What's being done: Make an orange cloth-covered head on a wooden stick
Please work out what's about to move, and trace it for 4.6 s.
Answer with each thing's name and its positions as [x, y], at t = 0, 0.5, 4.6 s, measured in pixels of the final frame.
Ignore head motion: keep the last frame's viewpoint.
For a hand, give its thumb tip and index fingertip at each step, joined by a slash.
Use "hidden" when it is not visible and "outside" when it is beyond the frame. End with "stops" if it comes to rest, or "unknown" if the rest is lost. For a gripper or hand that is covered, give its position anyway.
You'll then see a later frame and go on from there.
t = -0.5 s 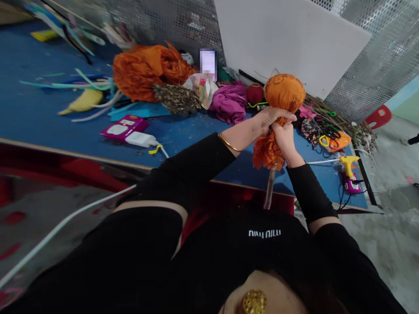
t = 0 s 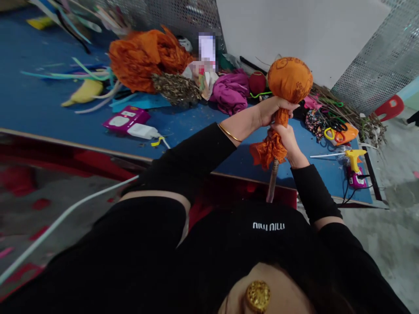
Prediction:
wooden stick with orange cloth-covered head: [276, 144] [276, 142] [274, 128]
left hand: [305, 105]/[293, 109] [302, 100]/[295, 101] [295, 99]/[294, 96]
right hand: [270, 122]/[276, 125] [274, 126]/[275, 129] [285, 117]/[280, 123]

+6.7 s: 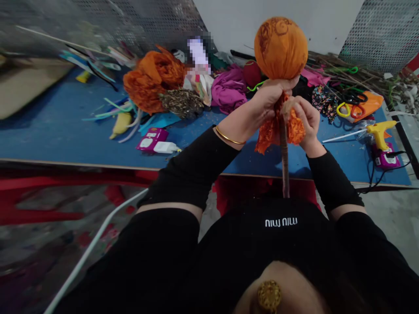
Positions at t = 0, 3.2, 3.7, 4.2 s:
wooden stick with orange cloth-covered head: [282, 120] [277, 113] [280, 115] [284, 113]
left hand: [303, 75]/[284, 85] [294, 71]/[288, 81] [304, 78]/[300, 85] [303, 73]/[302, 71]
right hand: [289, 107]/[274, 118] [289, 122]/[284, 111] [282, 95]/[288, 100] [295, 108]/[295, 103]

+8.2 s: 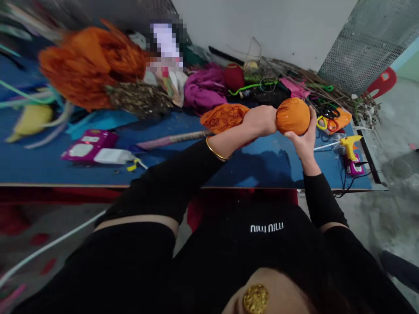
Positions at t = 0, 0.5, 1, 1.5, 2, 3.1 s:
wooden stick with orange cloth-covered head: [230, 118] [240, 113] [233, 118] [235, 138] [234, 135] [236, 134]
right hand: [287, 128]/[309, 105] [283, 108]/[325, 88] [302, 123]/[303, 110] [273, 127]/[275, 135] [272, 129]/[277, 134] [287, 134]/[283, 128]

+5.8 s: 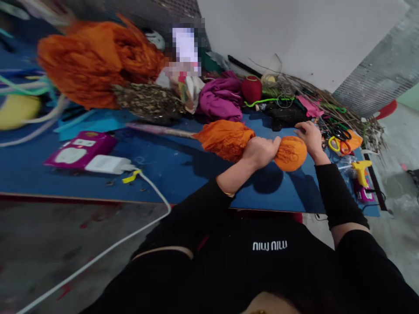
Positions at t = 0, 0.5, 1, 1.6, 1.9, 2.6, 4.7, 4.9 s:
wooden stick with orange cloth-covered head: [229, 140] [220, 135] [225, 135] [245, 143] [248, 142] [246, 140] [284, 140] [278, 136]
magenta cloth: [221, 98] [221, 95] [240, 107] [272, 127] stops
left hand: [272, 145]/[273, 143] [269, 137]/[270, 139] [269, 139]/[272, 136] [280, 152]/[281, 146] unknown
right hand: [296, 131]/[294, 127] [241, 115]/[236, 113] [298, 150]/[295, 150] [327, 159]/[324, 150] [284, 135]/[287, 138] [288, 142]/[288, 142] [325, 152]/[323, 124] [335, 138]/[320, 120]

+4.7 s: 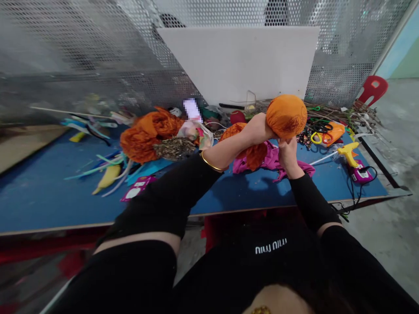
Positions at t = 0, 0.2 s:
right hand: [277, 140]/[282, 121] [275, 127]/[273, 119]

